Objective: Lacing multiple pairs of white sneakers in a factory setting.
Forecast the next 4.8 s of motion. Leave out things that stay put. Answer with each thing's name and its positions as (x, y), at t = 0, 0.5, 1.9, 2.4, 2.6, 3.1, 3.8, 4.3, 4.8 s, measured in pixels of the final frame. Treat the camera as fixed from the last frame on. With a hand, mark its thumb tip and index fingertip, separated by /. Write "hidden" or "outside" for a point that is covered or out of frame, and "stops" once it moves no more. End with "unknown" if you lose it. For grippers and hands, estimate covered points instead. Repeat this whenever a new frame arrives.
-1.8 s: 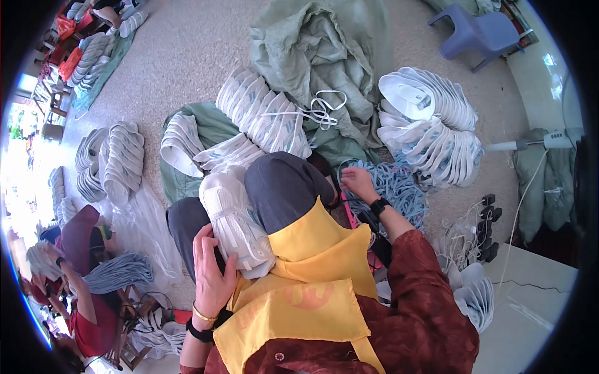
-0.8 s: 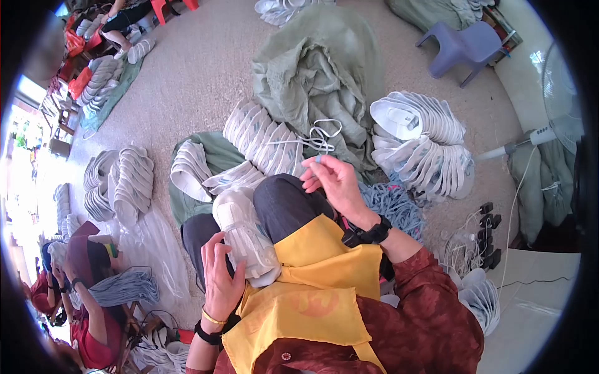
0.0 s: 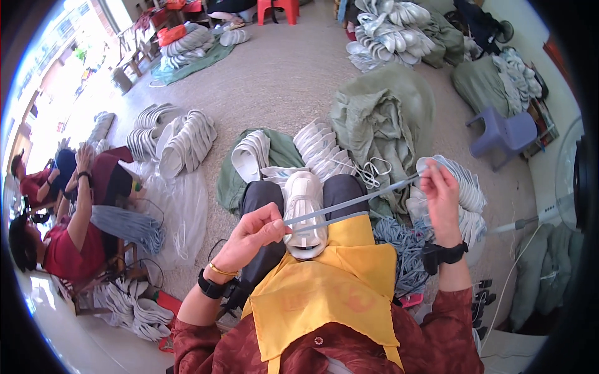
light blue shoelace: (351, 202) (348, 219) (311, 227) (312, 217) (311, 218) (313, 213) (308, 210) stops
left hand: (282, 220)/(277, 231) (266, 224)/(262, 237) (309, 231)/(303, 234) (295, 229)/(288, 220) (296, 229)/(289, 222) (297, 233)/(289, 226) (298, 219)/(292, 208) (299, 216)/(292, 208) (296, 209)/(293, 205)
right hand: (433, 167)/(425, 162) (451, 190)/(447, 189) (318, 228)/(315, 224) (313, 218)/(318, 217) (313, 218)/(317, 216) (314, 213)/(318, 211) (311, 210)/(314, 211) (312, 208)/(313, 207) (312, 208)/(313, 204)

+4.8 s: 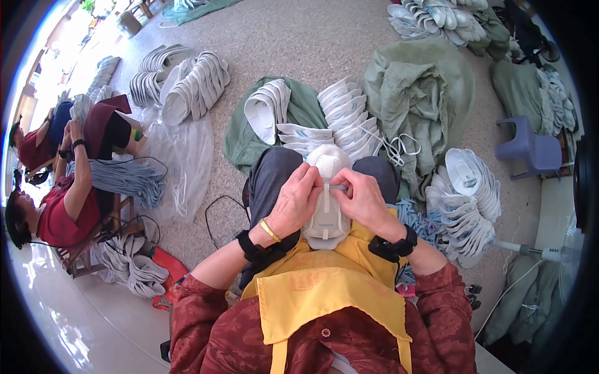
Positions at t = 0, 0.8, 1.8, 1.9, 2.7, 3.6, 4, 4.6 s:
light blue shoelace: (332, 187) (320, 187) (318, 187) (318, 187) (335, 189) (315, 190) (317, 189) (321, 188)
left hand: (318, 187)/(316, 182) (287, 188)/(288, 181) (155, 161)/(153, 163) (144, 161)/(142, 163) (55, 207)/(55, 204) (58, 206)/(56, 202) (58, 172)/(59, 173) (274, 235)/(270, 234)
right hand: (336, 189)/(338, 185) (353, 192)/(351, 185) (432, 199)/(429, 195) (437, 199)/(434, 194) (510, 210)/(508, 204) (514, 211)/(514, 210) (502, 207)/(500, 208) (376, 221)/(374, 220)

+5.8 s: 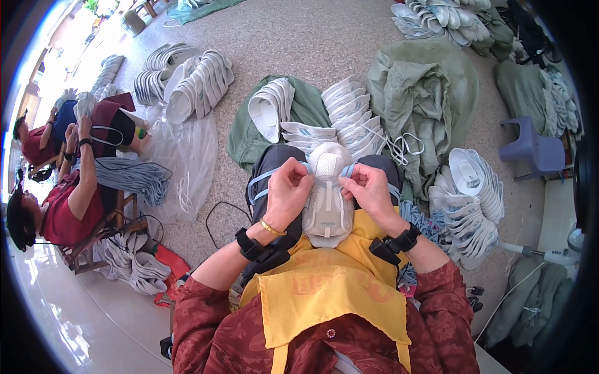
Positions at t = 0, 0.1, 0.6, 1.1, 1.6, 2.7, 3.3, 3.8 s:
light blue shoelace: (309, 169) (309, 168) (324, 180) (323, 180) (323, 179) (325, 178) (275, 174) (276, 174)
left hand: (311, 177)/(305, 177) (310, 173)/(304, 173) (309, 178)/(302, 179) (308, 183)/(302, 183) (308, 176)/(303, 176) (313, 176)/(308, 173) (327, 188)/(313, 178) (334, 191)/(320, 172)
right hand: (339, 178)/(342, 181) (340, 175)/(342, 178) (346, 176)/(346, 175) (344, 175)/(345, 174) (342, 178)/(343, 175) (343, 180)/(348, 176) (343, 192)/(344, 177) (352, 186)/(348, 178)

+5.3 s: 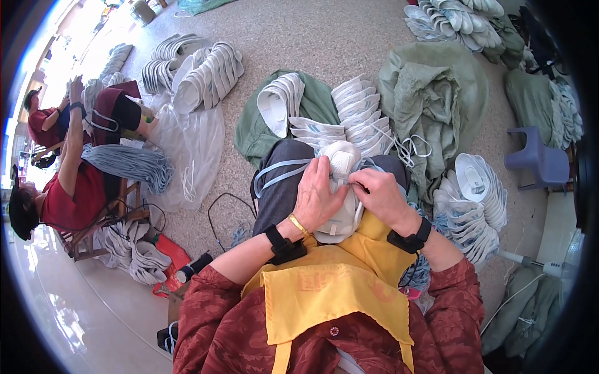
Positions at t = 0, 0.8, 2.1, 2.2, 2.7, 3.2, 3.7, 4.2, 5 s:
left hand: (343, 184)/(329, 169) (342, 183)/(329, 169) (323, 175)/(319, 170) (324, 175)/(318, 171) (329, 184)/(323, 174) (324, 184)/(324, 170) stops
right hand: (356, 185)/(353, 178) (353, 186)/(354, 182) (343, 202)/(345, 198) (340, 199)/(344, 195) (339, 189)/(340, 184) (332, 183)/(338, 171) (330, 182)/(338, 173) (331, 179)/(338, 173) (333, 186)/(335, 184)

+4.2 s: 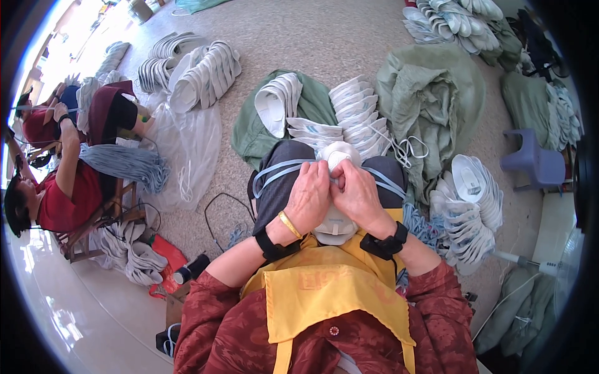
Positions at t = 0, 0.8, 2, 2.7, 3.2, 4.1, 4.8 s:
light blue shoelace: (281, 169) (279, 169) (295, 165) (356, 175) (355, 171) (372, 134) (416, 134)
left hand: (323, 187)/(328, 176) (321, 185)/(328, 173) (347, 205)/(352, 197) (352, 191)/(349, 192) (350, 189)/(348, 188) (320, 188)/(322, 163) (341, 174)/(348, 164)
right hand: (331, 180)/(338, 174) (333, 187)/(335, 185) (375, 210)/(379, 209) (363, 167)/(360, 164) (357, 175)/(351, 170) outside unknown

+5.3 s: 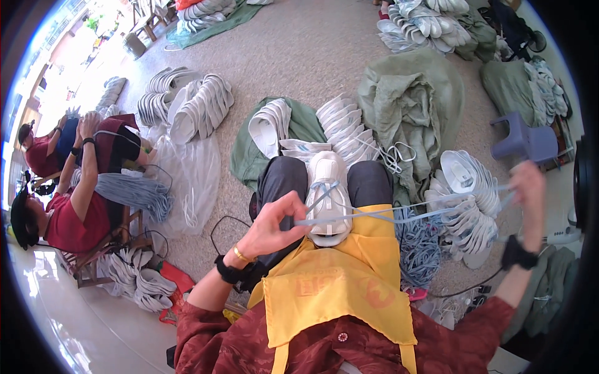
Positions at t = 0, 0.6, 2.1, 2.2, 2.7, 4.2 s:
light blue shoelace: (365, 214) (303, 208) (328, 192) stops
left hand: (309, 226)/(303, 217) (224, 219)/(224, 231) (310, 184)/(312, 176) (313, 184)/(314, 176) stops
right hand: (529, 181)/(524, 177) (359, 215)/(361, 210) (340, 187)/(344, 183) (343, 186)/(349, 184) (341, 185)/(346, 184) (360, 209)/(363, 210)

